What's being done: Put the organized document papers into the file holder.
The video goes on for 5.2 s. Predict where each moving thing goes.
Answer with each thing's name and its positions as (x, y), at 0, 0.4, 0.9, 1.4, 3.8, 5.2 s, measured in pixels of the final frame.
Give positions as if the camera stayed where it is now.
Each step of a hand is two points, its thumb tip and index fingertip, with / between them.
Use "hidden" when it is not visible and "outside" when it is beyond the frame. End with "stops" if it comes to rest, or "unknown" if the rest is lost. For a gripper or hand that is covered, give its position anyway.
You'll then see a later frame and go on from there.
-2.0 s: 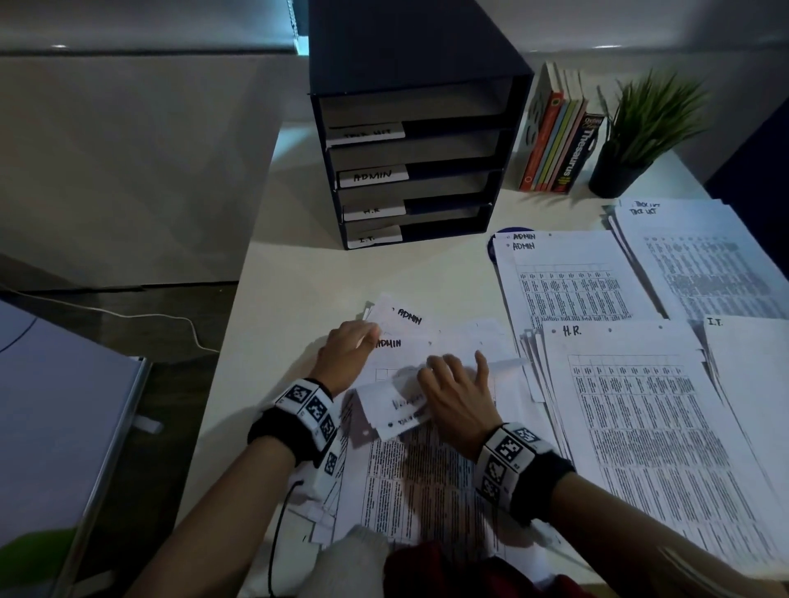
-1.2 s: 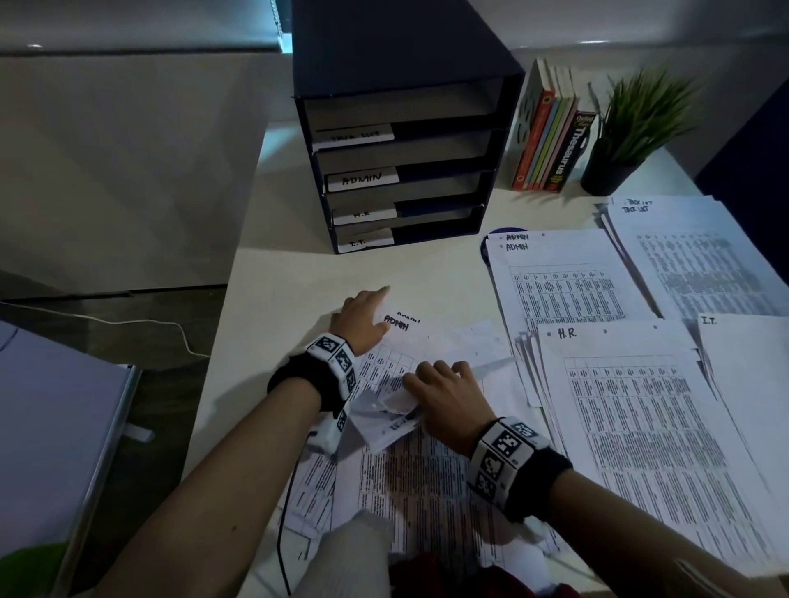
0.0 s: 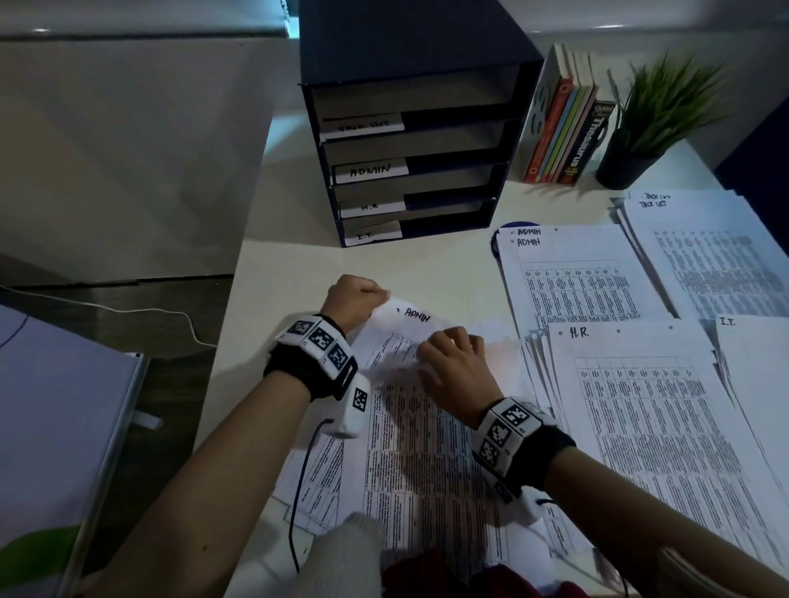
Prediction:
bundle of ADMIN papers: (438, 456) (439, 451) (436, 461) (436, 464) (447, 422) (451, 344)
left hand: (389, 293)/(388, 305) (395, 301)/(391, 310) (420, 345)/(398, 362) (421, 386)/(395, 403) (371, 297)/(390, 317) (379, 323)/(383, 312)
right hand: (419, 372)/(417, 354) (436, 372)/(445, 358) (440, 377)/(437, 357) (455, 403)/(448, 380) (494, 326)/(490, 336) (519, 331)/(532, 321)

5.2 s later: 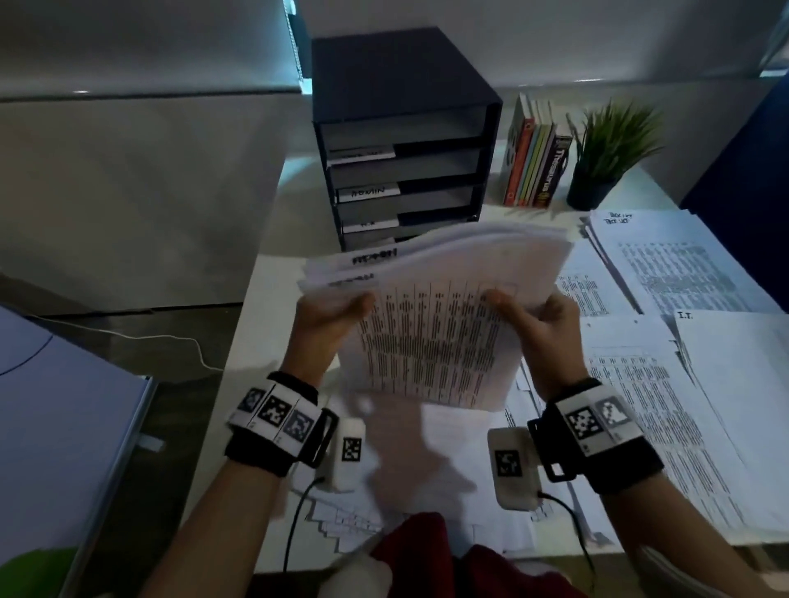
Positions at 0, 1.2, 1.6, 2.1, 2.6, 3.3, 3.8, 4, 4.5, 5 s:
bundle of ADMIN papers: (434, 318) (517, 165) (535, 205) (554, 304) (555, 289) stops
mixed paper stack with I.T. top sheet: (419, 462) (419, 462) (419, 462) (419, 462) (419, 462) (397, 428) (409, 424) (411, 424) (424, 452) (423, 442)
thick stack of H.R. papers: (647, 419) (627, 435) (641, 430) (638, 431) (628, 419) stops
left hand: (373, 297)/(375, 282) (461, 177)/(450, 177) (489, 212)/(480, 206) (504, 320)/(494, 294) (452, 294)/(458, 282) (363, 328)/(355, 319) (361, 323)/(360, 309) (372, 327)/(380, 330) (385, 317)/(372, 306) (388, 325)/(384, 328)
right hand: (484, 295)/(493, 286) (573, 370)/(558, 315) (580, 340)/(576, 340) (629, 375)/(603, 340) (555, 368)/(545, 330) (457, 419)/(440, 378) (457, 420)/(438, 386) (456, 417)/(441, 357) (432, 435)/(419, 404) (418, 389)/(421, 370)

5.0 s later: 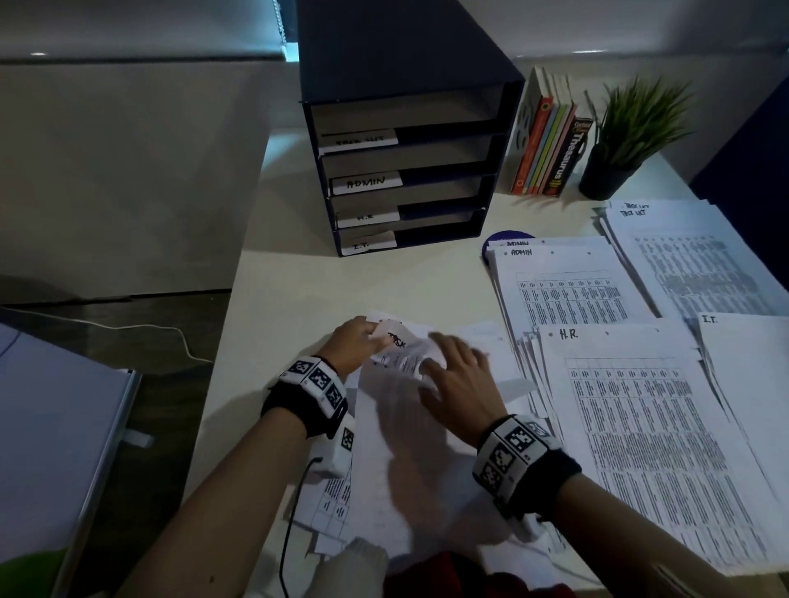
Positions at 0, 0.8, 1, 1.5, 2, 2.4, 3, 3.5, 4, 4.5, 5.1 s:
mixed paper stack with I.T. top sheet: (425, 450) (426, 458) (426, 457) (426, 457) (425, 457) (432, 452) (430, 452) (430, 451) (458, 459) stops
few H.R. sheets: hidden hidden hidden hidden hidden (397, 329) (408, 322) (385, 200) (523, 202) outside (731, 297)
left hand: (391, 335)/(385, 336) (372, 327)/(381, 344) (375, 334)/(367, 310) (386, 341)/(382, 347) (379, 331)/(379, 319) (368, 354)/(376, 354) (364, 351)/(382, 345) (310, 181)/(333, 142) (412, 194)/(415, 90) (643, 171)/(658, 110) (617, 279)/(615, 254)
right hand: (425, 408)/(428, 386) (422, 383)/(407, 354) (412, 361)/(402, 343) (415, 379)/(412, 371) (412, 379)/(406, 370) (401, 328)/(412, 332) (420, 348)/(418, 346) (419, 360)/(434, 309) (549, 256)/(609, 193) (763, 259)/(784, 229) (765, 306)/(763, 277)

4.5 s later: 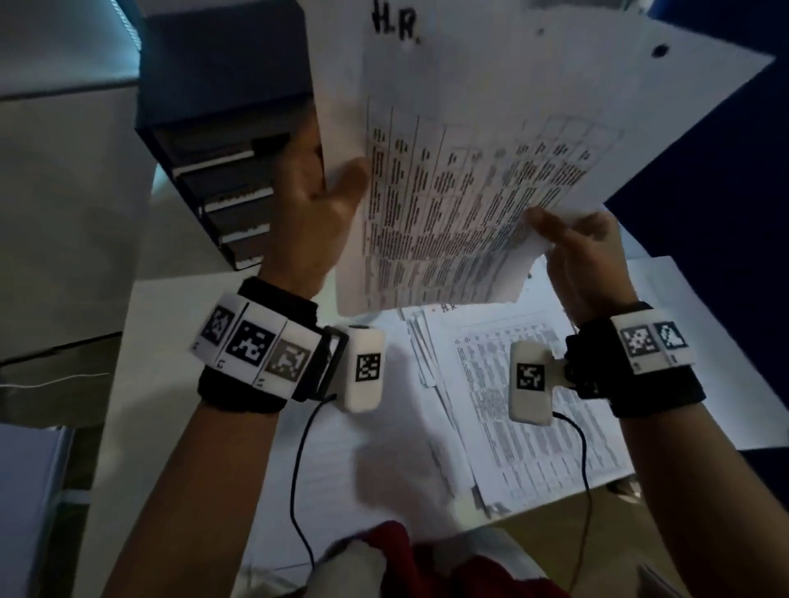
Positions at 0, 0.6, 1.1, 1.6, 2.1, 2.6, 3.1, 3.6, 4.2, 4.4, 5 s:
mixed paper stack with I.T. top sheet: (351, 456) (351, 456) (351, 456) (351, 456) (326, 431) (321, 433) (308, 444) (285, 449) (294, 442) (298, 443) (292, 445)
few H.R. sheets: (475, 160) (513, 253) (520, 366) (512, 379) stops
left hand: (379, 160)/(365, 109) (445, 251)/(439, 230) (445, 343)/(440, 332) (396, 357)/(379, 331) (287, 371)/(253, 358) (272, 371)/(272, 354) (270, 373)/(283, 367) (249, 345)/(265, 327) (261, 341)/(268, 354) (256, 344)/(253, 364) (250, 363)/(257, 335)
right hand: (518, 217)/(530, 190) (564, 254)/(566, 230) (581, 322)/(577, 317) (492, 345)/(507, 311) (349, 421)/(340, 372) (330, 379)/(338, 310) (334, 378)/(324, 362) (278, 367)/(287, 377) (305, 354)/(287, 324) (309, 366)/(299, 352) (306, 357)/(301, 341)

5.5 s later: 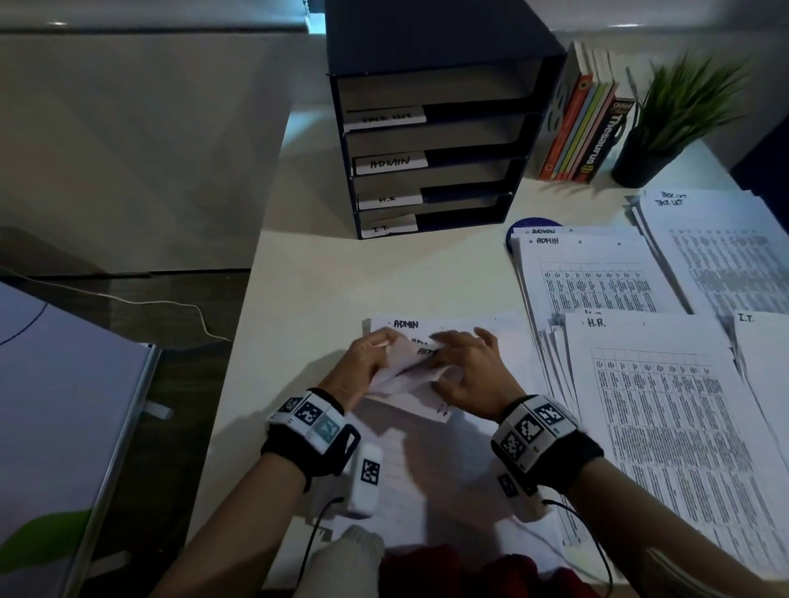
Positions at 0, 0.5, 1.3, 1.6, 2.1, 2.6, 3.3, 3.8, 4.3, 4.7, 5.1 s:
left hand: (397, 357)/(411, 345) (379, 326)/(391, 306) (391, 316)/(399, 347) (403, 356)/(403, 340) (393, 318)/(398, 361) (387, 326)/(392, 304) (404, 348)/(406, 353) (400, 340)/(403, 349) (366, 338)/(370, 319) (399, 328)/(403, 367) (398, 320)/(401, 335)
right hand: (436, 379)/(422, 369) (453, 353)/(423, 364) (440, 348)/(433, 317) (437, 371)/(423, 349) (435, 355)/(432, 350) (440, 391)/(431, 386) (442, 383)/(434, 375) (440, 366)/(424, 362) (440, 368)/(423, 364) (444, 373)/(428, 372) (440, 379)/(426, 368)

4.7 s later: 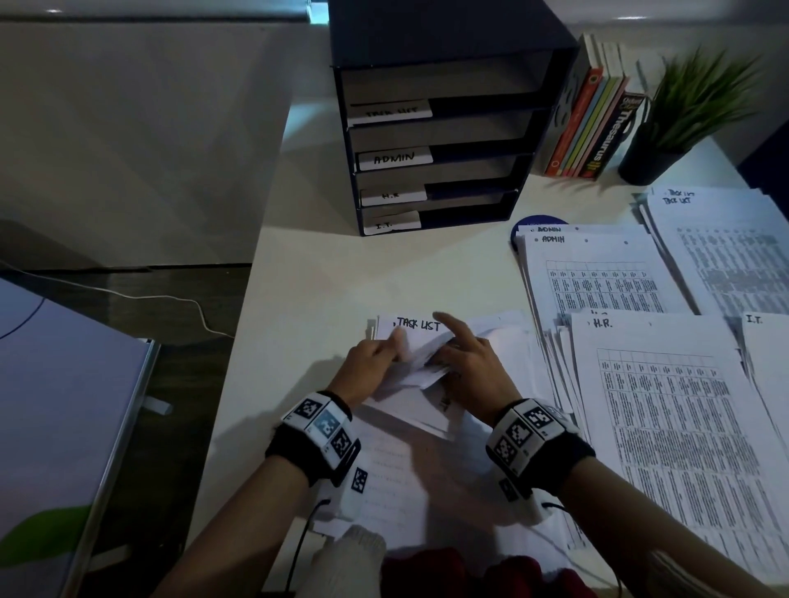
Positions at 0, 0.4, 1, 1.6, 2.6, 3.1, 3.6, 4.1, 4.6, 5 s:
mixed paper stack with I.T. top sheet: (440, 450) (437, 449) (439, 448) (449, 394) (426, 427) (462, 445) stops
few H.R. sheets: (676, 434) (676, 434) (676, 434) (676, 434) (676, 434) (676, 434) (691, 441) (758, 459) (717, 456) (759, 456)
bundle of ADMIN papers: hidden (417, 334) (418, 250) (441, 234) (486, 155) (618, 207) (558, 174) (597, 187) (605, 180) (584, 230)
left hand: (402, 328)/(407, 368) (402, 320)/(403, 334) (376, 203)/(375, 229) (426, 223)/(418, 254) (396, 82)/(403, 84) (596, 186)/(554, 162) (516, 196)/(496, 198) (548, 203)/(555, 207) (549, 195)/(560, 211) (549, 231)/(530, 232)
right hand: (448, 374)/(432, 373) (444, 380)/(430, 369) (442, 342)/(432, 334) (459, 233)/(455, 221) (462, 326)/(466, 289) (711, 212)/(734, 216) (621, 372)/(613, 311) (680, 364)/(675, 371) (629, 352)/(607, 333) (689, 372)/(685, 369)

